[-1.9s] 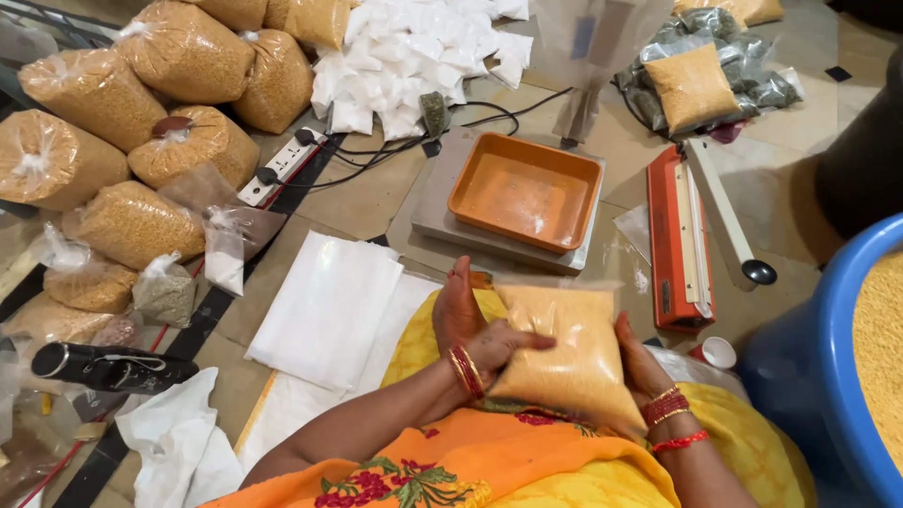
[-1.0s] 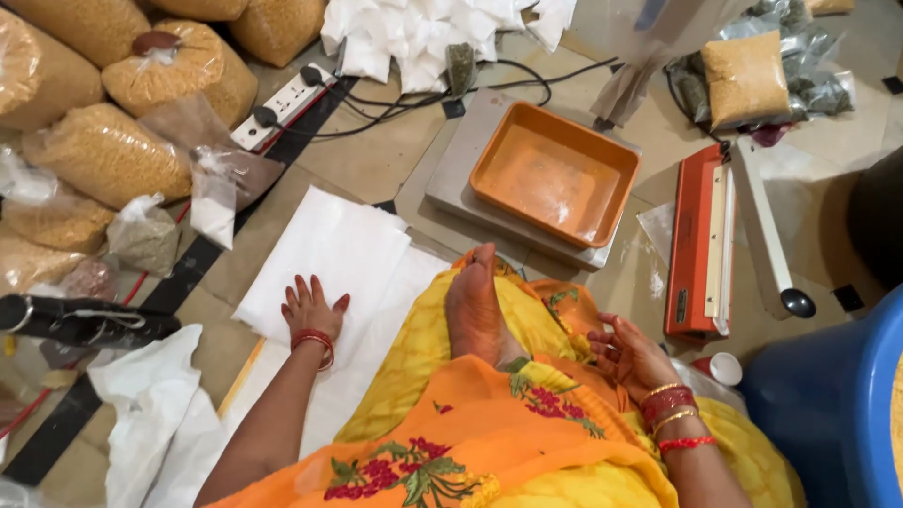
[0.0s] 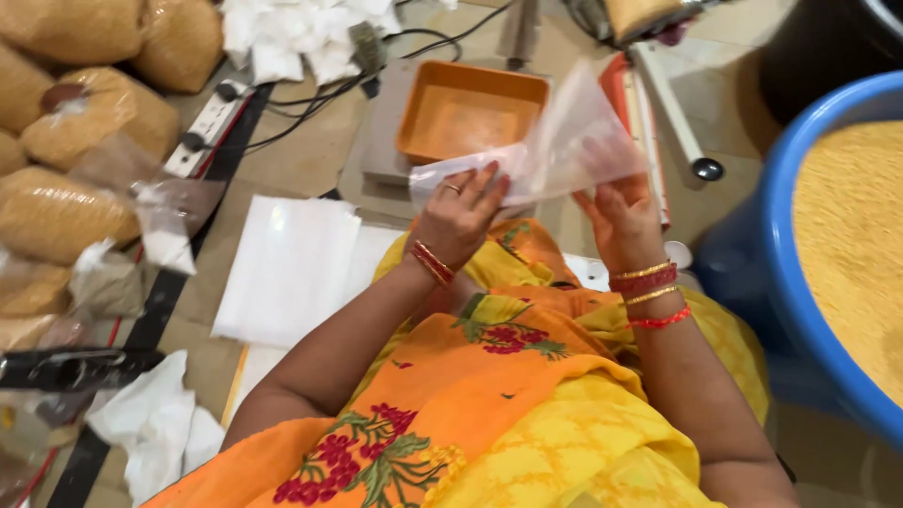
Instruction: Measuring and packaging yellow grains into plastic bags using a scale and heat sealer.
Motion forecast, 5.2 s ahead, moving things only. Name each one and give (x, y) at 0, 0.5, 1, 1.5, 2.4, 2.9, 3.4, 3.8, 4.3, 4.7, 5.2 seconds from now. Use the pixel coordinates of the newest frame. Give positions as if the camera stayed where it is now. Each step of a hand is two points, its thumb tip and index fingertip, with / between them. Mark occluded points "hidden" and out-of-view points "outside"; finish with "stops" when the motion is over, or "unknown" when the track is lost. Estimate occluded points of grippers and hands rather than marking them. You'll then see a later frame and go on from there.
clear plastic bag for yellow grains: (550, 152) (541, 221) (548, 233) (586, 253) (560, 261) (538, 206) (526, 196) (591, 160) (655, 121) (627, 132) (610, 203)
steel mug with handle: hidden hidden hidden outside outside outside outside (899, 250) outside (807, 152) (755, 121)
left hand: (493, 206)/(502, 177) (498, 223)/(505, 209) (509, 234)/(504, 230) (575, 280)/(554, 281) (534, 290)/(553, 263) (546, 267)/(558, 223) (553, 244)/(565, 194) (617, 211)/(630, 172) (696, 180)/(704, 171) (695, 200)/(723, 140) (641, 167)/(647, 120)
right hand: (592, 186)/(601, 145) (586, 223)/(572, 214) (597, 220)/(584, 208) (609, 273)/(609, 251) outside (898, 247)/outside outside outside outside (762, 168)/(791, 135) (725, 144)/(752, 105)

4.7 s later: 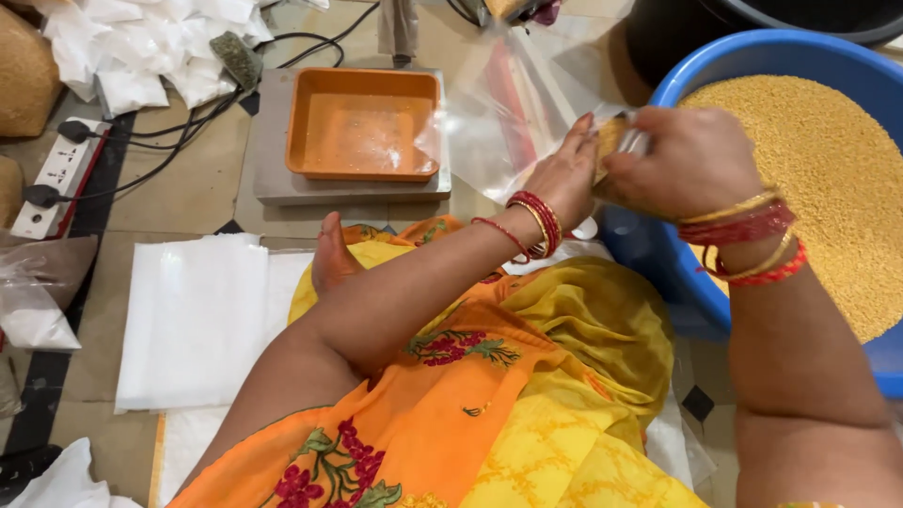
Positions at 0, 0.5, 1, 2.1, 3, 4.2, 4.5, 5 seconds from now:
clear plastic bag for yellow grains: (508, 127) (503, 197) (451, 104) (427, 118) (434, 121) (438, 122) (442, 120) (415, 123)
steel mug with handle: (621, 148) (574, 124) (826, 205) (710, 104) (697, 92) (616, 38) (499, 19) (571, 92)
left hand: (576, 186)/(591, 128) (524, 160)/(523, 114) (457, 32)/outside (443, 135)/(423, 71) (443, 133)/(405, 79) (424, 97)/(425, 50) (428, 100)/(428, 52) (441, 185)/(414, 154)
right hand: (616, 155)/(636, 122) (582, 136)/(601, 97) (808, 216)/(830, 208) (802, 88)/(796, 98) (778, 67)/(777, 81) (662, 30)/(675, 23) (457, 70)/(468, 52) (639, 71)/(643, 88)

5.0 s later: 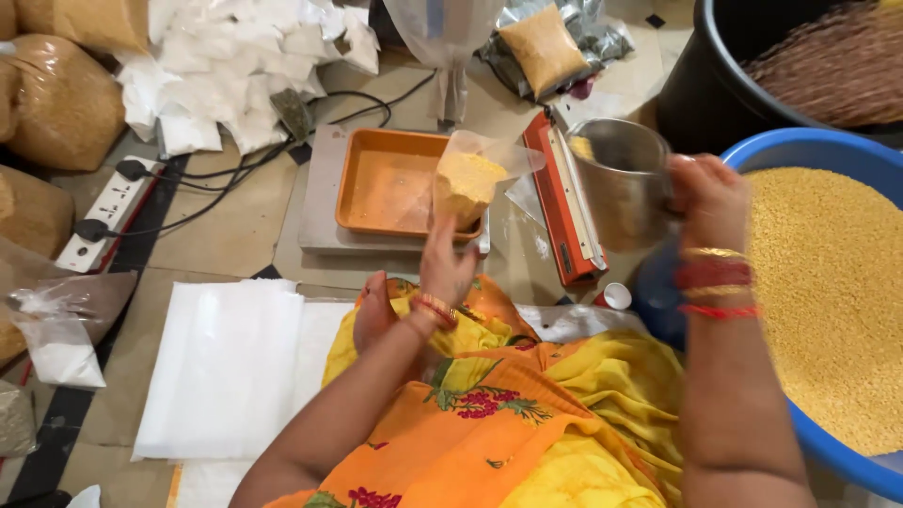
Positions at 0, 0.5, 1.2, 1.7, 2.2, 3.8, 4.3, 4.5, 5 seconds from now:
clear plastic bag for yellow grains: (467, 183) (467, 183) (467, 183) (467, 183) (467, 183) (467, 183) (467, 183) (455, 153) (455, 169)
steel mug with handle: (621, 183) (816, 375) (806, 362) (806, 362) (828, 360) (833, 359) (843, 378) stops
left hand: (477, 243)/(454, 212) (466, 307)/(466, 293) (472, 311)/(474, 298) (466, 301)/(464, 287) (465, 302)/(462, 289) (336, 275)/(434, 291) (501, 155)/(486, 98) (477, 174)/(463, 132) (471, 127)/(448, 136)
right hand: (678, 161)/(681, 176) (810, 304)/(819, 298) (461, 169)/(471, 156) (517, 116)/(516, 120) (826, 323)/(848, 330) (806, 258)/(828, 261) (502, 276)/(504, 264) (513, 261)/(518, 253) (527, 259)/(529, 253)

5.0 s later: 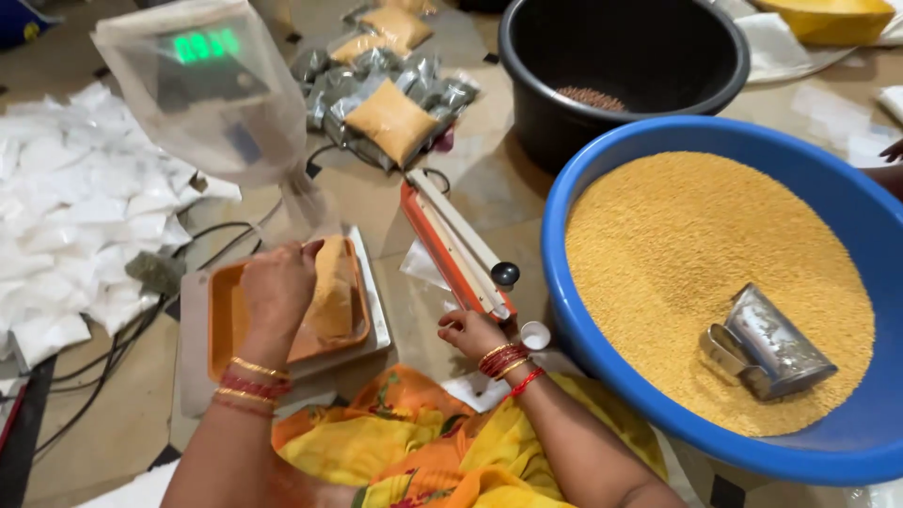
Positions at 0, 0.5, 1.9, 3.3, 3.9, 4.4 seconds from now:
clear plastic bag for yellow grains: (327, 282) (423, 392) (437, 373) (449, 288) stops
left hand: (320, 243)/(304, 258) (410, 322)/(387, 331) (385, 355)/(391, 360) (447, 360)/(441, 338) (445, 370)/(440, 331) (445, 371)/(443, 361)
right hand: (441, 333)/(444, 324) (446, 338)/(431, 325) (474, 331)/(475, 336) (486, 264)/(492, 269) (560, 256)/(545, 263) (505, 272)/(510, 277)

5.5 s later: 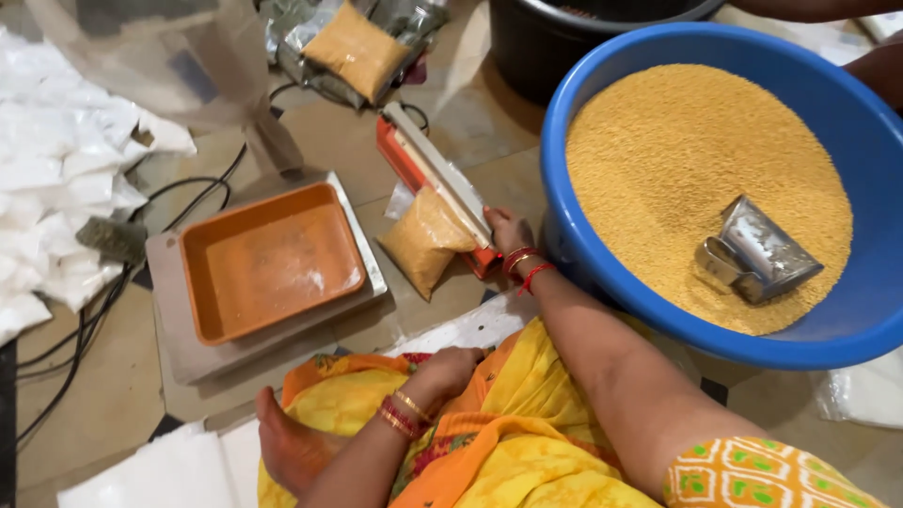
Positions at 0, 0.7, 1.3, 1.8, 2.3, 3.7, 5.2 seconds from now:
clear plastic bag for yellow grains: (425, 236) (425, 236) (430, 240) (436, 240) (433, 234) (435, 408) hidden
orange heat sealer with lever arm: (437, 188) (443, 193) (452, 204) stops
left hand: (478, 369)/(486, 365) (462, 375)/(456, 371) (466, 368)/(458, 365) (473, 356)/(466, 351) (435, 310)/(436, 308) (405, 448)/(406, 421) outside
right hand: (486, 209)/(488, 214) (510, 211)/(504, 215) (464, 240)/(472, 222) (441, 257)/(442, 260) (442, 239)/(449, 260) (448, 392)/(427, 403) (464, 370)/(446, 377)

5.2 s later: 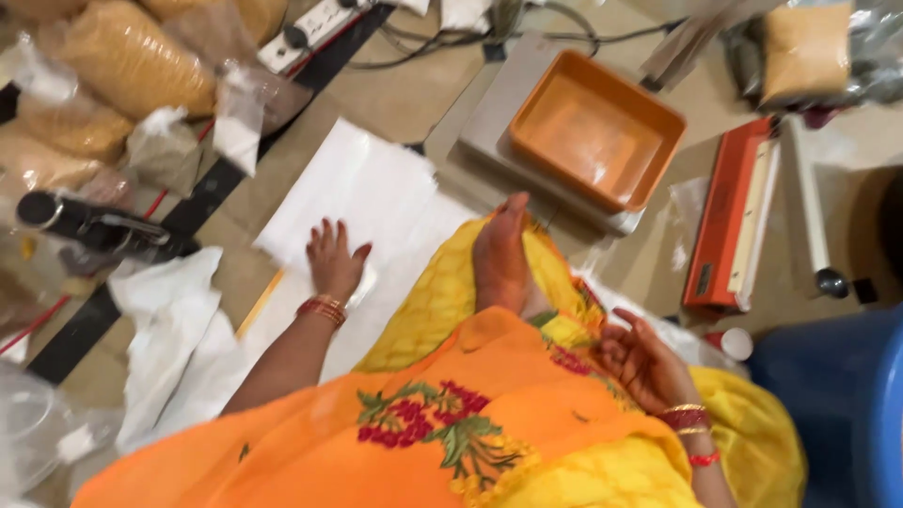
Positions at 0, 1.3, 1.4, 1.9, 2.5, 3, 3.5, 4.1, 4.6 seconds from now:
clear plastic bag: (346, 202) (676, 354) (664, 370) (653, 417) (658, 375) (584, 303) (634, 299) outside outside
left hand: (370, 242)/(340, 218) (621, 339)/(626, 318) (597, 358)/(625, 356) (604, 423)/(585, 406) (635, 371)/(637, 350) (548, 341)/(569, 310) (619, 350)/(651, 302) outside outside
right hand: (641, 325)/(616, 315) (707, 380)/(711, 369) (698, 393)/(708, 377) (836, 485)/(849, 468) (875, 494)/outside outside outside outside outside

